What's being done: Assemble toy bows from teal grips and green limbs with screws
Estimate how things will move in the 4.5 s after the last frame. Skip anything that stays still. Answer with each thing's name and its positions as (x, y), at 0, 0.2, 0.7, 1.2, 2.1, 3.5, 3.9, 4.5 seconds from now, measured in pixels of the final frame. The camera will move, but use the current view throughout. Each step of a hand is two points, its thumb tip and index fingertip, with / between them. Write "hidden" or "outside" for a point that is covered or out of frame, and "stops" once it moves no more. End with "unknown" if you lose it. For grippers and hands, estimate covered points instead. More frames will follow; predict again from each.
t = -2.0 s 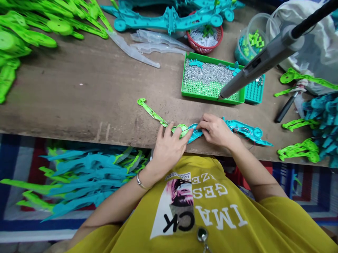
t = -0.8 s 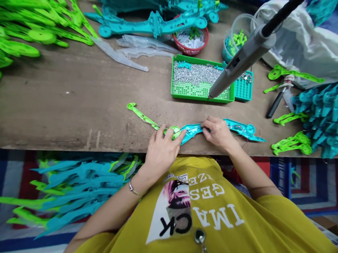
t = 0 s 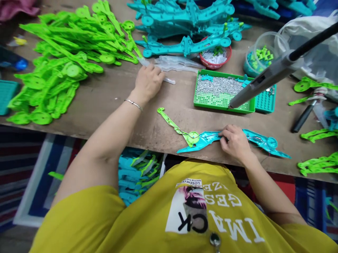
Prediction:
translucent curved blade insert: (158, 74) (157, 80) (142, 122) (168, 132) (172, 133) stops
green limb cover half: hidden hidden hidden hidden hidden (131, 27) (97, 34) (174, 128)
left hand: (164, 75)/(162, 78) (161, 81)/(160, 81) (140, 117)/(134, 111) (167, 128)/(157, 119) (169, 128)/(158, 109) (141, 53)/(142, 51) (88, 71)/(91, 59) (159, 117)/(163, 111)
right hand: (223, 136)/(218, 137) (222, 136)/(218, 138) (223, 136)/(219, 138) (222, 136)/(219, 138) (222, 136)/(219, 138) (225, 136)/(220, 136) (231, 126)/(225, 119) (193, 137)/(185, 129)

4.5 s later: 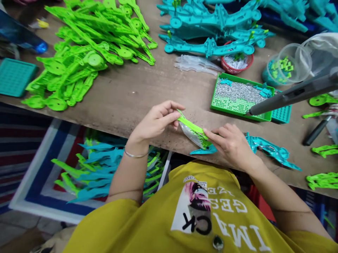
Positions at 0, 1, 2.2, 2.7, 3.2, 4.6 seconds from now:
teal bow grip: (250, 143) (250, 143) (250, 143) (250, 143) (267, 142) (273, 137)
translucent curved blade insert: (189, 134) (189, 134) (189, 134) (191, 125) (192, 122) (205, 121)
green limb cover half: (193, 128) (186, 122) (194, 130) (195, 120) (200, 123) (210, 118)
left hand: (182, 115)/(185, 110) (175, 105)/(174, 99) (183, 106)/(179, 106) (213, 137)/(203, 132) (215, 135)/(206, 132) (217, 143)/(207, 134)
right hand: (211, 139)/(203, 130) (193, 134)/(190, 131) (183, 126)/(184, 127) (187, 120)/(187, 119) (212, 140)/(209, 136) (230, 125)/(229, 126)

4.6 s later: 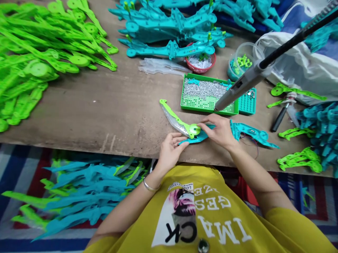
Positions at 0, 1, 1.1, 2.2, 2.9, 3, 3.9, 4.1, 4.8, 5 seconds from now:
gray electric screwdriver: (243, 84) (238, 81) (237, 80) hidden (229, 87) (236, 78) (222, 72) (221, 71) (184, 88) (210, 68)
left hand: (190, 143)/(181, 136) (193, 142)/(187, 126) (193, 142)/(187, 126) (194, 142)/(190, 125) (195, 143)/(194, 128) (196, 144)/(194, 130) (193, 140)/(201, 129) stops
right hand: (199, 124)/(200, 125) (212, 83)/(211, 81) (211, 84)/(213, 82) unknown

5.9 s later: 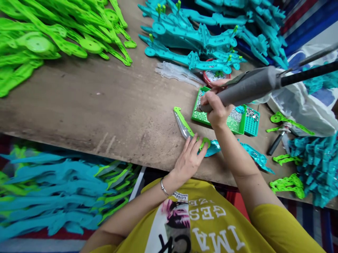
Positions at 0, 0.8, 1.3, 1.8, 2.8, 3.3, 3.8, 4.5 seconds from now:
teal bow grip: (241, 146) (241, 146) (241, 146) (241, 146) (230, 152) hidden hidden (200, 145)
translucent curved blade insert: (182, 129) (182, 129) (182, 129) (182, 129) (157, 127) hidden hidden (150, 138)
green limb cover half: (187, 126) (187, 126) (187, 126) (187, 126) (166, 126) hidden hidden (160, 137)
gray electric screwdriver: (244, 89) (199, 84) (199, 83) (185, 77) (276, 126) (261, 113) stops
green limb inner half: hidden hidden hidden hidden hidden hidden (280, 181) (272, 163)
green limb inner half: hidden hidden hidden hidden hidden hidden (298, 183) (279, 176)
green limb inner half: hidden hidden hidden hidden hidden hidden (299, 188) (296, 176)
left hand: (198, 153)/(206, 144) (198, 153)/(205, 144) (198, 153)/(205, 144) (197, 153)/(205, 145) (190, 154)/(199, 138) unknown
right hand: (204, 93)/(204, 93) (172, 87)/(176, 80) (173, 87)/(176, 82) (161, 92)/(168, 92) (238, 128)/(253, 117) (269, 154)/(264, 144) (285, 187)/(281, 181) (278, 170)/(276, 160)

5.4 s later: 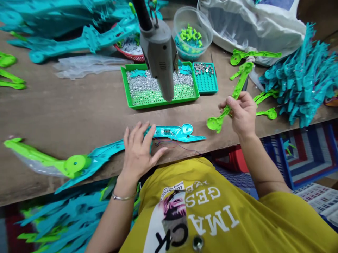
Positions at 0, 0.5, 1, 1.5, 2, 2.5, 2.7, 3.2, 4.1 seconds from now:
green limb inner half: (232, 100) (202, 117) (201, 118) (197, 118) stops
green limb inner half: (243, 120) (236, 120) (236, 120) (237, 107) stops
thin red and blue wire: (182, 148) hidden hidden hidden (174, 147) (188, 132) (176, 132) (179, 111) (176, 107)
left hand: (165, 145)/(158, 125) (192, 141)/(188, 119) (190, 142)/(191, 130) (185, 140)/(184, 120) (144, 145)/(136, 130) (136, 143)/(127, 129) (163, 151)/(154, 140) (162, 117)/(163, 112) (192, 128)/(193, 133)
right hand: (223, 100)/(226, 101) (203, 109)/(208, 111) (208, 110)/(210, 113) (232, 106)/(223, 100) (187, 155)/(189, 156) (199, 129)/(201, 133) (187, 128)/(191, 132) (200, 124)/(198, 125) (188, 118)/(182, 106)

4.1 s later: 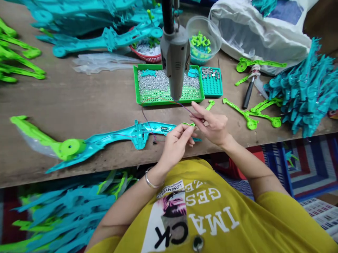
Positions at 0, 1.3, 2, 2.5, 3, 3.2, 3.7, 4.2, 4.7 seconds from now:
thin red and blue wire: (182, 106) (184, 133) (165, 106) (157, 111) (156, 114) (156, 110) (157, 118) (158, 114) (159, 114)
left hand: (196, 128)/(196, 133) (193, 132)/(194, 134) (192, 144)/(188, 132) (183, 146)/(184, 138) (181, 145)/(185, 139) (183, 146)/(188, 136) stops
right hand: (193, 118)/(188, 106) (194, 131)/(192, 115) (192, 125)/(188, 115) (185, 132)/(180, 122) (185, 132)/(180, 124) (186, 131)/(181, 124) (188, 130)/(181, 122) (182, 129)/(181, 120) (189, 131)/(184, 124)

